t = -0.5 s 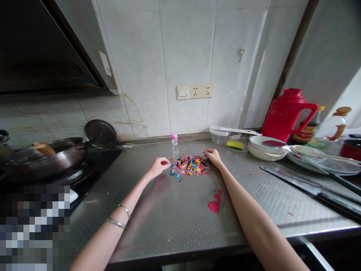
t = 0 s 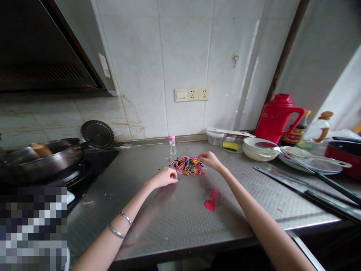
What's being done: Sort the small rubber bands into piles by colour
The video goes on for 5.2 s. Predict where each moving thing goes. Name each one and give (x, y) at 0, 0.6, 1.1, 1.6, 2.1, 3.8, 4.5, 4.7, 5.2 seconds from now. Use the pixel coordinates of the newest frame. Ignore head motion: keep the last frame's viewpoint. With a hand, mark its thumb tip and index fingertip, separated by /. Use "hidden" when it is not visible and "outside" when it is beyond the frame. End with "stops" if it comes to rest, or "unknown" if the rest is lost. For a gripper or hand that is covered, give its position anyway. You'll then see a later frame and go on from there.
left hand: (178, 181)/(176, 181) (176, 181)/(177, 182) (170, 182)/(170, 184) (163, 177)/(164, 179) (163, 172)/(163, 175) (164, 172)/(163, 175) (168, 171)/(168, 174) (172, 176)/(171, 177) (176, 179)/(174, 179)
right hand: (201, 159)/(198, 160) (193, 172)/(190, 174) (190, 174)/(188, 175) (188, 174)/(188, 175) (188, 172)/(189, 175) (192, 175)/(191, 176) (187, 182)/(184, 184) (187, 183)/(183, 185) (187, 176)/(188, 178)

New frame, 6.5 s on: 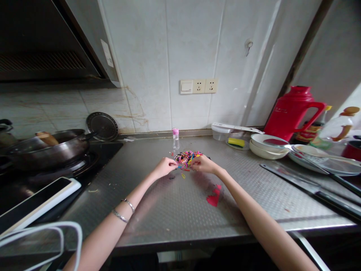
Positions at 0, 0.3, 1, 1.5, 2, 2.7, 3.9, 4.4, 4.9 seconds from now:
blue rubber band: (179, 166) (193, 169) (198, 177) stops
left hand: (178, 166)/(178, 167) (191, 169)/(192, 170) (191, 169)/(190, 171) (174, 157)/(173, 159) (174, 156)/(174, 159) (174, 157)/(174, 160) (175, 159)/(175, 162) stops
right hand: (194, 166)/(193, 170) (197, 162)/(194, 164) (203, 161)/(201, 163) (202, 168)/(200, 169) (202, 166)/(200, 168) (202, 167)/(200, 168) (211, 175)/(211, 175) (213, 167)/(210, 166) (209, 170)/(209, 170)

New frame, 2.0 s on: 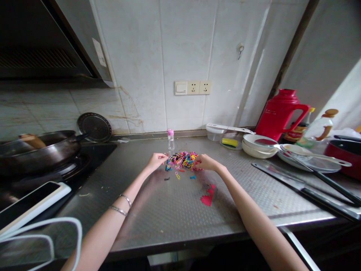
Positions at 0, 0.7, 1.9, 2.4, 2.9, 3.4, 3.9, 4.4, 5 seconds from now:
red rubber band: hidden hidden hidden hidden (201, 168) (209, 170) (212, 177) stops
left hand: (169, 158)/(169, 160) (169, 158)/(169, 161) (170, 160)/(170, 163) (170, 161)/(170, 163) (170, 162)/(171, 164) (169, 162)/(169, 164) (163, 163)/(163, 165) (165, 165)/(165, 167) (166, 165)/(167, 165)
right hand: (197, 166)/(195, 168) (196, 167)/(195, 169) (205, 175)/(205, 175) (207, 167)/(205, 166) (204, 170)/(203, 170) (212, 171)/(210, 171) (211, 165)/(210, 165) (206, 161)/(207, 161) (187, 162)/(186, 163)

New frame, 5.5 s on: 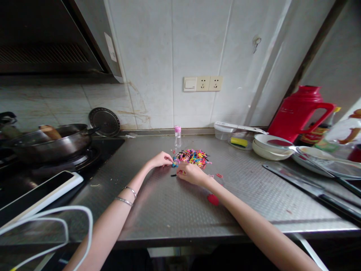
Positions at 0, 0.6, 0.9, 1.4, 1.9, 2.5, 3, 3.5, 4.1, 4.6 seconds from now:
black rubber band: hidden hidden (170, 165) (167, 161) (165, 161) (165, 161) (165, 162) (165, 161) (169, 168) (174, 175)
left hand: (173, 164)/(173, 164) (172, 161)/(171, 162) (172, 166)/(171, 166) (170, 161)/(169, 162) (162, 159)/(164, 158) (165, 161)/(166, 161) (165, 161)/(166, 162) (164, 161)/(165, 162) (168, 167)/(168, 168) (174, 167)/(173, 169)
right hand: (180, 174)/(178, 174) (186, 165)/(185, 166) (187, 165)/(184, 166) (186, 166)/(182, 167) (181, 165)/(177, 164) (180, 165)/(178, 166) (181, 164)/(179, 164) (182, 170)/(178, 172) (187, 161)/(184, 161) (188, 165)/(185, 166)

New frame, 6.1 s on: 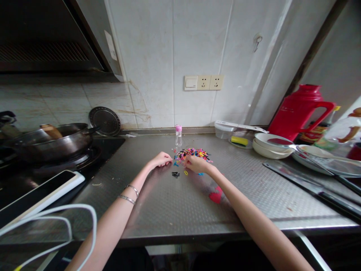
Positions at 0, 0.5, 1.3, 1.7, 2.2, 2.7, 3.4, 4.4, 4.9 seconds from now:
left hand: (174, 160)/(171, 164) (172, 159)/(171, 162) (173, 159)/(171, 162) (172, 159)/(171, 162) (172, 156)/(172, 159) (185, 162)/(185, 162) (188, 166)/(188, 168) (217, 170)/(220, 168) (176, 155)/(178, 155)
right hand: (186, 164)/(188, 167) (207, 158)/(208, 162) (214, 158)/(212, 159) (213, 161)/(211, 159) (216, 160)/(213, 158) (213, 170)/(210, 168) (214, 160)/(211, 159) (218, 156)/(214, 155) (214, 156)/(212, 154)

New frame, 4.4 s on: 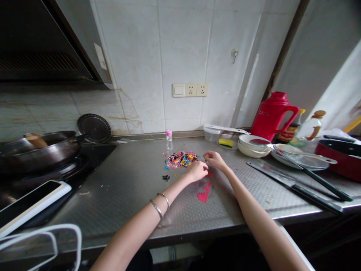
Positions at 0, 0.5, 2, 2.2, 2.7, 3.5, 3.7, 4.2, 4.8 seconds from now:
blue rubber band: hidden hidden hidden (167, 167) (167, 167) (166, 167) (165, 165) (182, 170) (190, 178)
left hand: (206, 171)/(208, 170) (167, 159)/(169, 159) (160, 163)/(163, 163) (161, 163)/(163, 163) (165, 163)/(166, 165) (164, 167)/(165, 168) (163, 165)/(164, 167) (181, 171)/(182, 172) (183, 171)/(184, 170)
right hand: (206, 158)/(203, 157) (203, 158)/(201, 156) (194, 174)/(193, 175) (196, 166)/(195, 168) (200, 162)/(198, 163) (200, 163)/(198, 165) (200, 163)/(198, 164) (200, 164)/(198, 165) (197, 167)/(195, 167)

